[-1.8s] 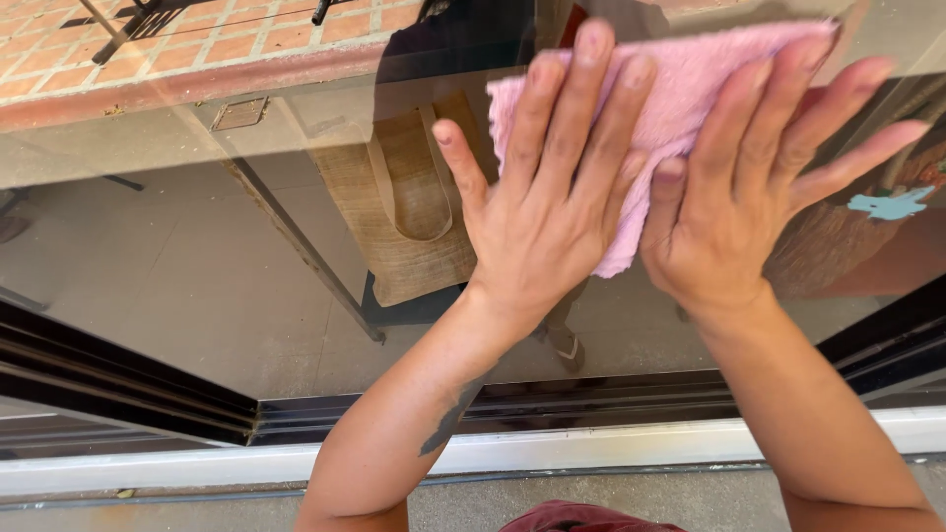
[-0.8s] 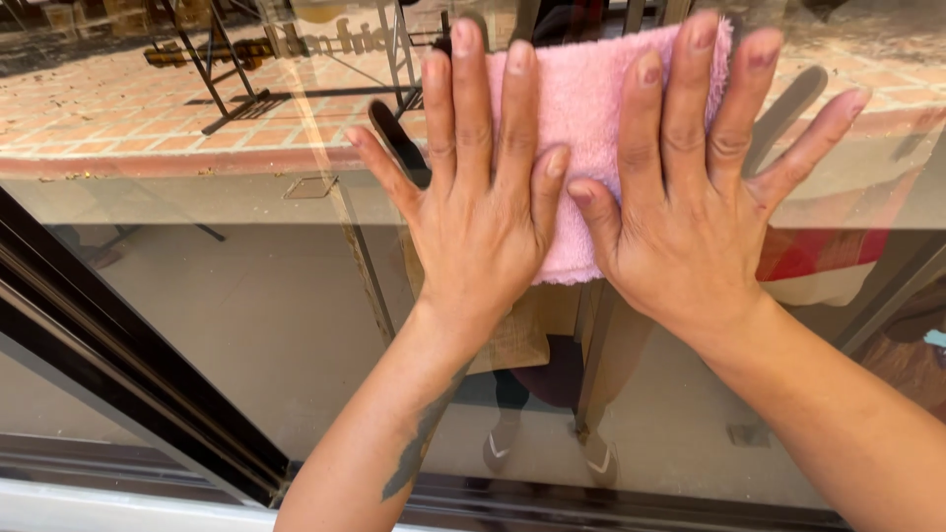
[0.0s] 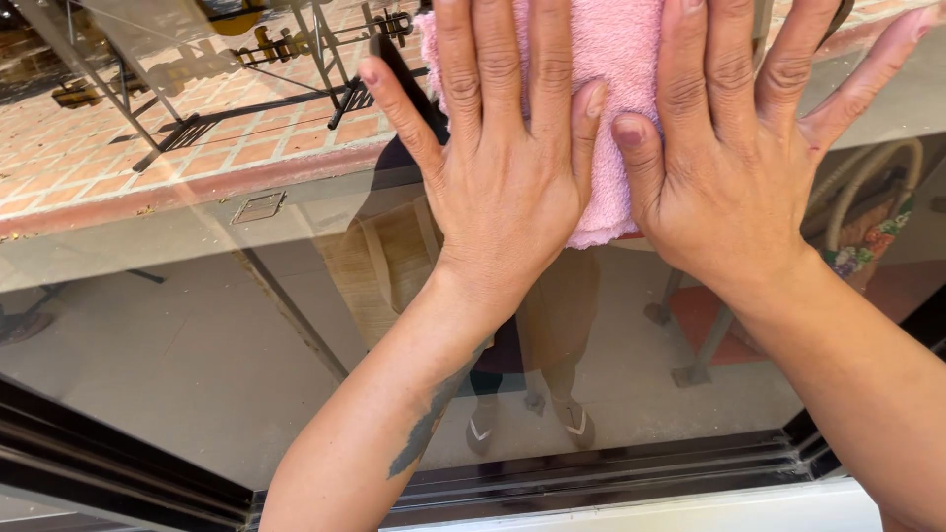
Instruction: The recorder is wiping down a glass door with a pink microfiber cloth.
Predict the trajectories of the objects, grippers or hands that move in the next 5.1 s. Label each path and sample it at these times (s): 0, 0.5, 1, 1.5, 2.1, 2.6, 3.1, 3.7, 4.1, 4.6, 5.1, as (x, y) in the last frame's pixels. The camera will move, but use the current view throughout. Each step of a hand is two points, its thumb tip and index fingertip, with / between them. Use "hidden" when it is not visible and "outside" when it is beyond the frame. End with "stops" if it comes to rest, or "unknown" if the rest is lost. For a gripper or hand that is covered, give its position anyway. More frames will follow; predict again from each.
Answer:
pink microfiber cloth: (603, 81) (709, 59) (710, 71) (609, 90) (521, 101) (625, 84) (728, 64) (832, 48) (818, 49) (613, 91) (494, 124)
left hand: (603, 79)/outside (707, 71)/outside (720, 64)/outside (619, 108)/(566, 31) (537, 108)/(477, 37) (631, 95)/(576, 18) (730, 69)/outside (833, 65)/outside (817, 76)/outside (618, 109)/(575, 40) (512, 142)/(449, 80)
right hand: (610, 101)/outside (711, 91)/outside (724, 84)/outside (612, 126)/(673, 18) (550, 125)/(573, 37) (642, 112)/(680, 22) (742, 96)/outside (828, 89)/outside (813, 86)/outside (623, 114)/(679, 18) (502, 148)/(529, 55)

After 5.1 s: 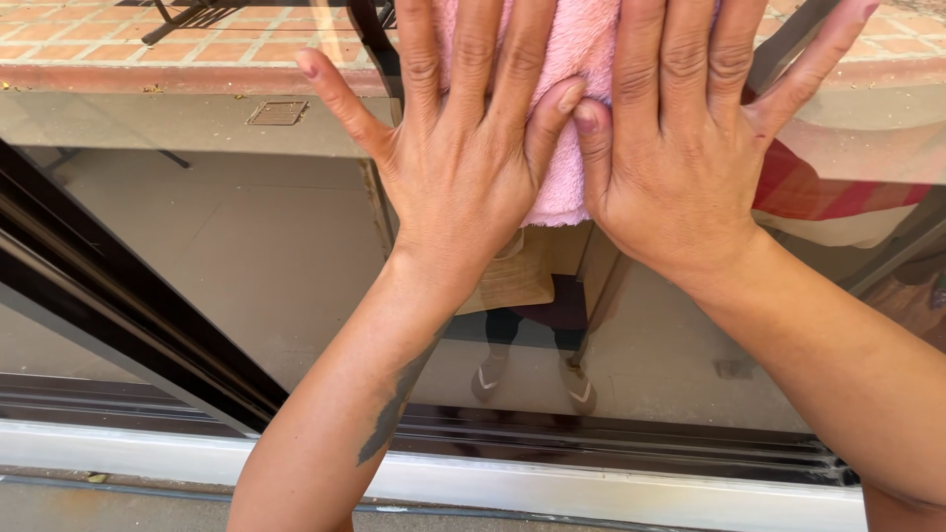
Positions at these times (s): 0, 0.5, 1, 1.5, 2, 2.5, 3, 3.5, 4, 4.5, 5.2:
pink microfiber cloth: (573, 52) (555, 67) (556, 73) (580, 77) (592, 77) (614, 74) (591, 65) (585, 80) (585, 87) (589, 85) (549, 84)
left hand: (589, 77)/outside (580, 88)/outside (573, 91)/outside (596, 86)/(539, 2) (609, 83)/outside (622, 85)/(579, 3) (601, 85)/outside (600, 99)/(557, 10) (594, 97)/(555, 8) (593, 106)/(551, 21) (557, 108)/(502, 25)
right hand: (576, 82)/outside (574, 96)/outside (574, 99)/(604, 15) (600, 100)/(638, 16) (608, 101)/(649, 16) (630, 98)/(696, 7) (587, 93)/outside (581, 112)/(646, 18) (576, 122)/(644, 24) (569, 119)/(637, 21) (543, 122)/(604, 28)

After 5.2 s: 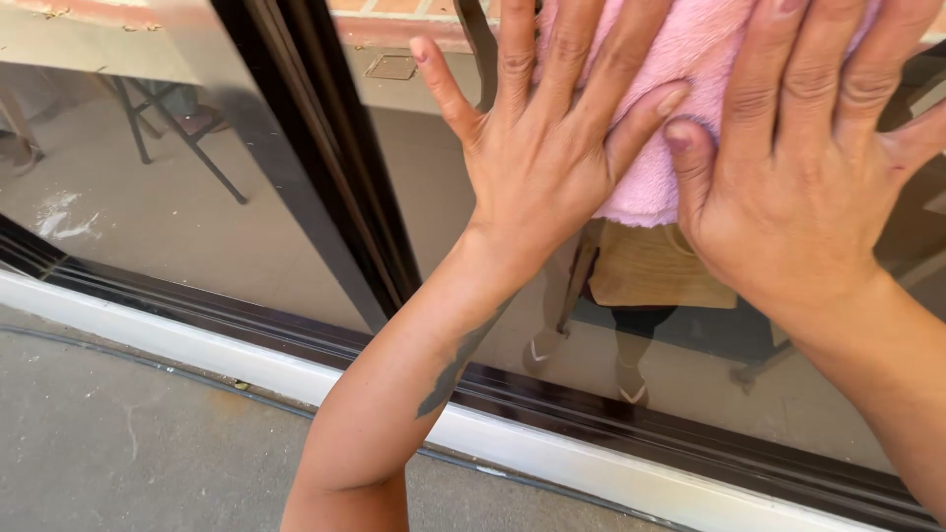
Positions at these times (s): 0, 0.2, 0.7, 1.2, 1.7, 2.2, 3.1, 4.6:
pink microfiber cloth: (683, 59) (609, 80) (652, 61) (749, 58) (772, 67) (778, 81) (833, 58) (883, 118)
left hand: (686, 86)/outside (619, 98)/(567, 6) (660, 74)/outside (772, 69)/outside (792, 78)/outside (803, 95)/outside (840, 72)/outside (887, 140)/(898, 28)
right hand: (669, 102)/outside (594, 124)/(663, 15) (646, 93)/outside (743, 94)/(835, 3) (760, 101)/(845, 17) (768, 120)/(868, 34) (812, 115)/(932, 20) (881, 164)/outside

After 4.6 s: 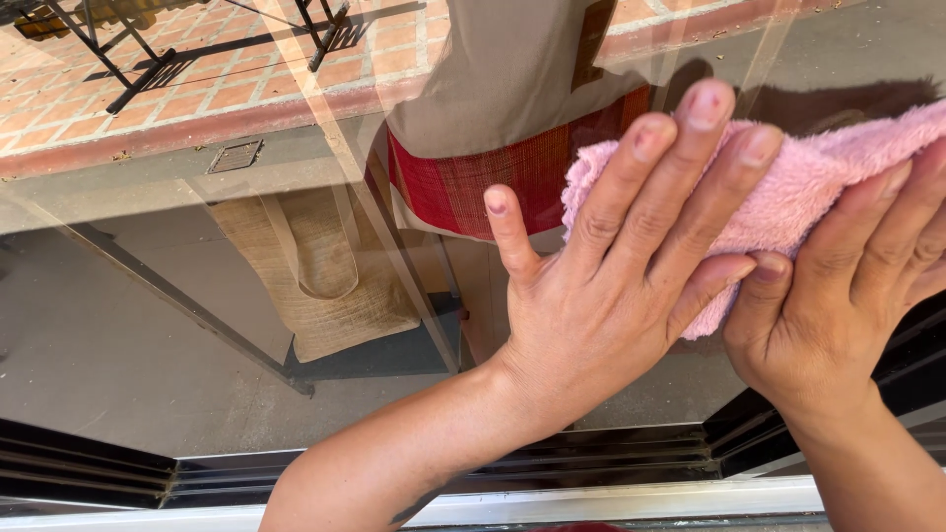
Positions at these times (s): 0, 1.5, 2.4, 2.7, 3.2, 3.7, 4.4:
pink microfiber cloth: (761, 207) (903, 157) (728, 3) outside (514, 44) (490, 70) (500, 103)
left hand: (771, 230)/(761, 130) (899, 177)/outside (731, 60)/outside (654, 64)/outside (531, 95)/outside (513, 116)/outside (527, 147)/outside
right hand: (768, 244)/(874, 168) (916, 180)/outside (743, 71)/outside (677, 59)/outside (549, 74)/outside (527, 91)/outside (521, 128)/outside

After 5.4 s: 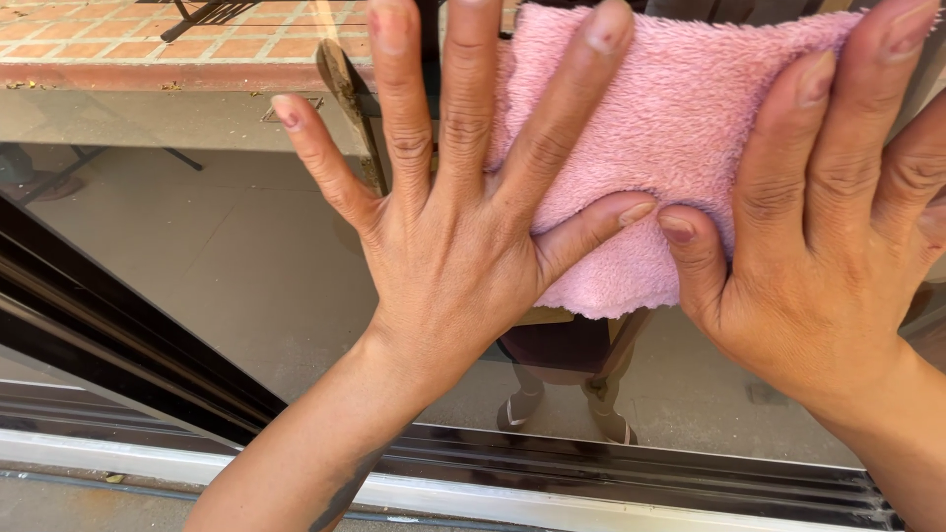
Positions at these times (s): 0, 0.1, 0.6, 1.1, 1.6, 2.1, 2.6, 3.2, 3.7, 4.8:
pink microfiber cloth: (662, 145) (658, 137) (633, 126) (634, 116) (621, 109) (649, 107) (688, 106) (713, 106) (697, 115) (736, 87)
left hand: (678, 190)/(601, 37) (675, 184)/(594, 29) (661, 167)/(589, 9) (658, 156)/outside (634, 135)/outside (647, 138)/(599, 1) (710, 156)/outside (736, 160)/(674, 5) (725, 155)/(666, 3) (680, 117)/(710, 45)
right hand: (665, 190)/(793, 57) (673, 184)/(788, 57) (661, 165)/(760, 55) (665, 168)/(776, 58) (657, 164)/(753, 59) (676, 164)/(787, 60) (670, 181)/(839, 54) (699, 177)/(827, 45) (705, 172)/(812, 59) (740, 148)/(763, 114)

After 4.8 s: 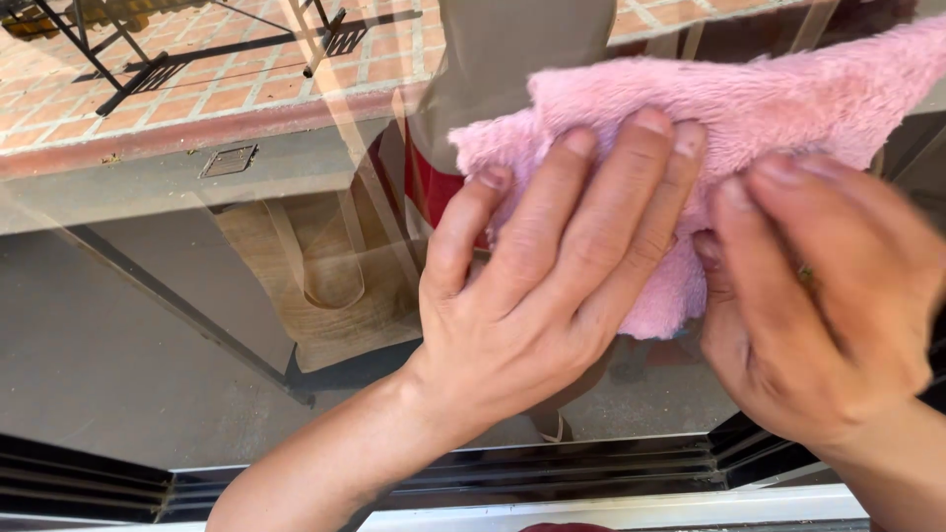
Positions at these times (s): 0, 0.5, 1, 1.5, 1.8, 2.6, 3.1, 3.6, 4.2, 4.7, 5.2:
pink microfiber cloth: (707, 160) (733, 185) (696, 275) (696, 301) (687, 320) (677, 302) (684, 287) (673, 288) (719, 261) (748, 267) (786, 279)
left hand: (653, 199)/(677, 128) (701, 278)/(687, 167) (642, 339)/(642, 266) (628, 359)/(632, 300) (629, 379)/(617, 322) (594, 361)/(597, 303) (582, 334)/(634, 306) (593, 347)/(602, 293) (630, 323)/(668, 266) (675, 318)/(700, 265) (695, 336)/(739, 273)
right hand: (714, 211)/(736, 182) (689, 264)/(793, 181) (668, 355)/(733, 287) (686, 350)/(739, 300) (685, 372)/(736, 321) (655, 358)/(705, 306) (649, 357)/(712, 291) (655, 338)/(704, 296) (725, 324)/(795, 282) (764, 323)/(847, 297) (801, 346)/(863, 297)

